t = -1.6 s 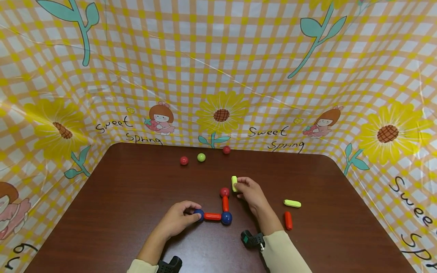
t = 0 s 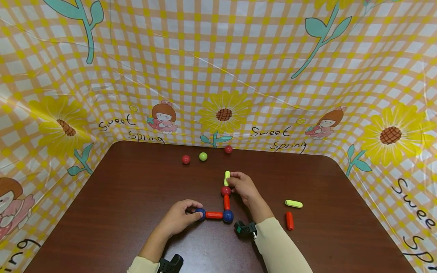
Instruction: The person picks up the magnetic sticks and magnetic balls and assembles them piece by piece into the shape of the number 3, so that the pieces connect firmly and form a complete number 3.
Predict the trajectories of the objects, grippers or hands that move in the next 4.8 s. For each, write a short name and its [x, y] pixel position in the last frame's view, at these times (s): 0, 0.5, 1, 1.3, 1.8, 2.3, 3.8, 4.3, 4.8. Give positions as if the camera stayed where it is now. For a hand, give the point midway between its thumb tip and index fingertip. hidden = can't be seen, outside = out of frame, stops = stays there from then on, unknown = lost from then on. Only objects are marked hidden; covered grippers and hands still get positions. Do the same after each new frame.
red magnetic ball: [186, 159] [186, 159] [186, 159] [186, 159] [186, 159] [186, 159] [186, 160] [196, 161] [208, 160]
left hand: [215, 210] [215, 210] [215, 209] [215, 209] [215, 208] [206, 183] [202, 160] [211, 161] [222, 159]

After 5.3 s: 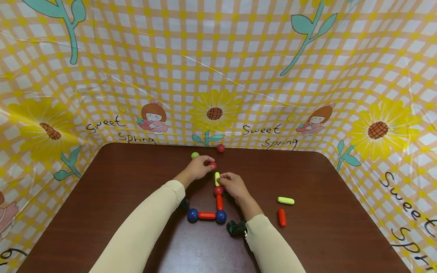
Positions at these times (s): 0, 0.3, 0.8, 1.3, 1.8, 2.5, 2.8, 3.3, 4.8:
left hand: [226, 163] [230, 166] [230, 165] [230, 166] [231, 168] [228, 166] [225, 166] [214, 171] [207, 211]

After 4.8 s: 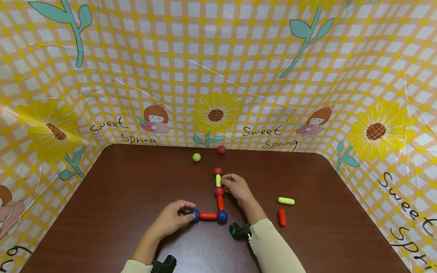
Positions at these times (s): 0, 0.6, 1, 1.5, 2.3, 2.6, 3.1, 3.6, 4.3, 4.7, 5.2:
red magnetic stick: [282, 218] [282, 218] [282, 218] [282, 218] [281, 216] [281, 216] [278, 214] [269, 201] [243, 194] [229, 191] [219, 185]
right hand: [233, 179] [248, 182] [272, 191] [290, 204] [291, 212] [291, 212] [290, 211] [279, 200] [254, 193] [240, 190] [230, 185]

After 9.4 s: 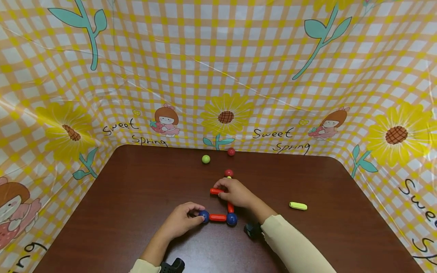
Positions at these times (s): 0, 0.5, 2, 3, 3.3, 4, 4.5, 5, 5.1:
yellow-green magnetic ball: [206, 159] [206, 159] [206, 159] [204, 168] [203, 175] [199, 188] [203, 191] stops
left hand: [217, 213] [210, 189] [219, 158] [218, 167] [217, 174] [215, 189] [218, 192] stops

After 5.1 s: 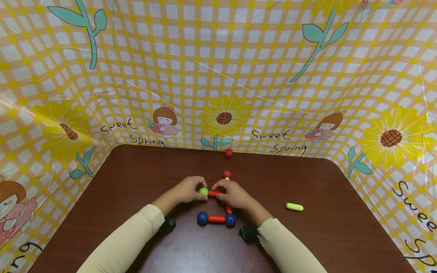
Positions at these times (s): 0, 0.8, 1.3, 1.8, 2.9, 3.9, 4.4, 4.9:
yellow-green magnetic stick: [295, 207] [295, 207] [295, 207] [295, 207] [286, 201] [260, 188] [242, 180] [226, 173]
right hand: [227, 193] [240, 185] [280, 186] [302, 197] [293, 199] [268, 188] [251, 179] [236, 173]

